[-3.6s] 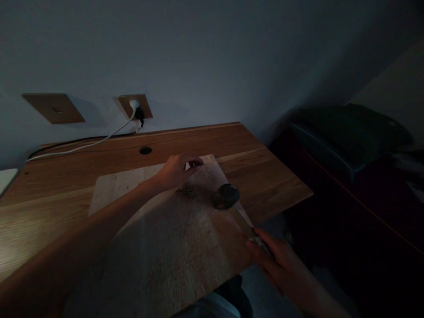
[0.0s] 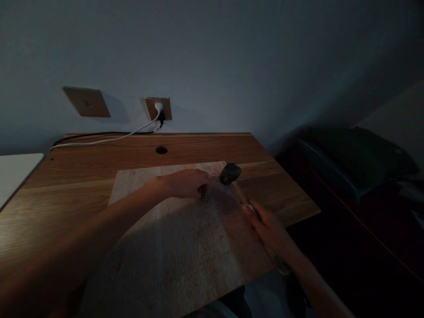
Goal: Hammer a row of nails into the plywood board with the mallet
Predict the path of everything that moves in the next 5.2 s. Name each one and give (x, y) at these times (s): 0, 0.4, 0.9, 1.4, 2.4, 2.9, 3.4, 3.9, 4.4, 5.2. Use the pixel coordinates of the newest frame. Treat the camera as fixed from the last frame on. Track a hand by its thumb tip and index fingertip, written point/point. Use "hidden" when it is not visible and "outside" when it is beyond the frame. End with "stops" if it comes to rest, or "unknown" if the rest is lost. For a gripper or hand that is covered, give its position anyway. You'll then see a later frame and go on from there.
black-headed mallet with wooden handle: (240, 193) (240, 193) (241, 193) (240, 191) (239, 190) (237, 187) (224, 184) stops
small metal nail: (204, 192) (203, 177) (205, 176) (202, 172) stops
left hand: (199, 194)/(201, 196) (196, 183)/(206, 182) (200, 179)/(207, 180) (199, 177)/(204, 173) (199, 177)/(205, 176) (199, 177)/(207, 168) stops
right hand: (242, 208)/(241, 213) (243, 207)/(243, 214) (239, 204)/(239, 205) (230, 185)/(233, 192) (228, 186)/(232, 194) (225, 184)/(230, 192) (214, 182)/(217, 188) (215, 182)/(219, 189) (214, 182)/(218, 189) (212, 183)/(216, 190)

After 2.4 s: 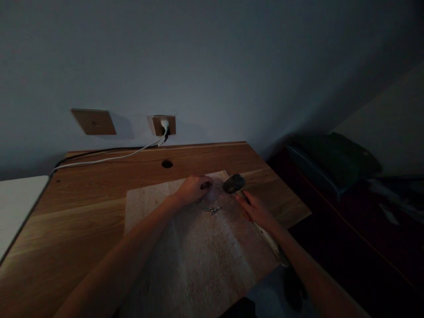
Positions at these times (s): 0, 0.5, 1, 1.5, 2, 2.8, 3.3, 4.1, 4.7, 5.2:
black-headed mallet with wooden handle: (244, 200) (244, 198) (232, 196) (234, 195) (232, 195) (231, 195) (229, 196) (231, 204) (232, 205) (228, 201)
left hand: (206, 189)/(211, 187) (206, 188)/(212, 180) (204, 189)/(213, 177) (204, 188)/(213, 178) (204, 188)/(213, 177) (203, 189)/(212, 178) (204, 189)/(212, 178) (198, 191)/(202, 191) (197, 191)/(201, 187) (196, 191)/(202, 182)
right hand: (235, 196)/(238, 203) (233, 195)/(237, 202) (222, 194)/(225, 200) (224, 194)/(228, 200) (223, 194)/(226, 200) (221, 195)/(225, 201) (221, 196)/(224, 202) (224, 204)/(228, 211) (224, 203)/(227, 211) (221, 201)/(225, 208)

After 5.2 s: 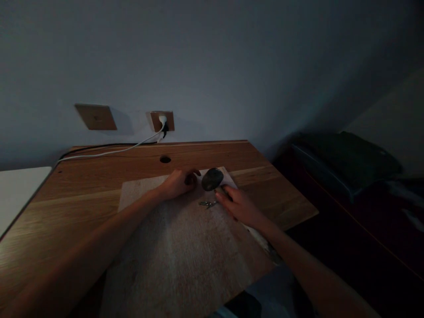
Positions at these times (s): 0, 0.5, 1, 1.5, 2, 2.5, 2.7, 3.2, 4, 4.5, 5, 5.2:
black-headed mallet with wooden handle: (224, 194) (217, 189) (216, 190) (218, 190) (221, 194) (227, 197) (227, 197) (228, 197) (227, 197) (215, 194) (208, 193) (208, 192)
small metal nail: hidden hidden hidden hidden hidden hidden (206, 201) (192, 176) (186, 181) stops
left hand: (192, 186)/(199, 177) (192, 186)/(200, 173) (193, 186)/(201, 173) (191, 186)/(201, 174) (194, 186)/(195, 179) (204, 208)/(206, 199) (203, 208)/(205, 203) (189, 181)/(194, 181) (185, 185)/(186, 183) (183, 186)/(188, 181) (183, 187)/(191, 176) (183, 187)/(191, 175)
right hand: (216, 194)/(220, 202) (209, 190)/(214, 196) (208, 191)/(212, 196) (209, 191)/(212, 196) (213, 194)/(216, 199) (219, 197)/(225, 205) (218, 197)/(223, 204) (218, 197)/(222, 204) (218, 197)/(221, 204) (205, 194)/(211, 201) (200, 195)/(205, 201) (199, 194)/(204, 200)

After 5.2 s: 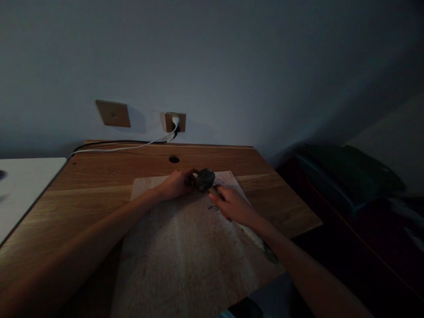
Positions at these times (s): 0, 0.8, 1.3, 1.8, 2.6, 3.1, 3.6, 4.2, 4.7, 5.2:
black-headed mallet with wooden handle: (217, 194) (218, 198) (233, 202) (234, 201) (233, 201) (234, 202) (214, 193) (209, 195) stops
left hand: (192, 188)/(200, 177) (191, 188)/(201, 177) (206, 208)/(206, 200) (190, 189)/(193, 191) (181, 187)/(184, 190) (185, 188)/(192, 189) (184, 188)/(191, 179) stops
right hand: (209, 196)/(214, 202) (209, 198)/(213, 203) (225, 203)/(228, 209) (226, 201)/(228, 208) (226, 202)/(227, 208) (225, 202)/(227, 209) (204, 193)/(209, 200) (202, 196)/(205, 202) stops

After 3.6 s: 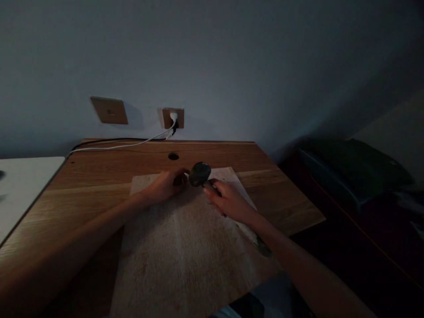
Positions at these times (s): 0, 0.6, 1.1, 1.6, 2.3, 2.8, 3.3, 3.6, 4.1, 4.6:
black-headed mallet with wooden handle: (213, 190) (208, 191) (209, 190) (209, 192) (231, 196) (236, 201) (235, 200) (235, 201) (235, 201) (223, 194)
small metal nail: hidden hidden hidden hidden hidden hidden (168, 180) (177, 181) stops
left hand: (183, 185)/(190, 176) (183, 186)/(191, 175) (180, 186)/(190, 175) (180, 186)/(191, 174) (188, 188)/(192, 180) (206, 204)/(214, 205) (175, 184)/(176, 183) stops
right hand: (203, 190)/(208, 196) (201, 193)/(204, 199) (200, 192)/(203, 197) (201, 193)/(203, 197) (223, 196)/(226, 203) (228, 200)/(230, 205) (228, 200)/(227, 205) (228, 200)/(228, 206) (227, 200)/(226, 204) (215, 196)/(219, 203)

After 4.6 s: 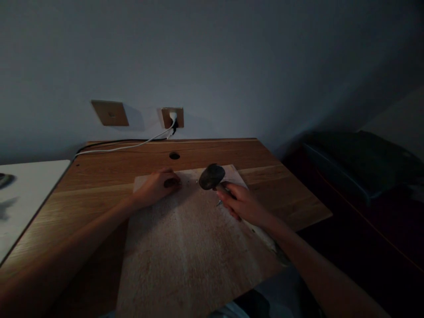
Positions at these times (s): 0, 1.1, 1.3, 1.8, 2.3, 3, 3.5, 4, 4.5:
black-headed mallet with wooden handle: (225, 192) (201, 189) (202, 189) (202, 189) (202, 189) (202, 191) (201, 191) (201, 191) (224, 193)
right hand: (216, 193)/(220, 201) (194, 191)/(198, 196) (195, 191)/(198, 196) (194, 191)/(197, 196) (193, 193)/(195, 196) (194, 194)/(197, 198) (193, 193)/(196, 198) (194, 194)/(197, 199) (216, 194)/(220, 201)

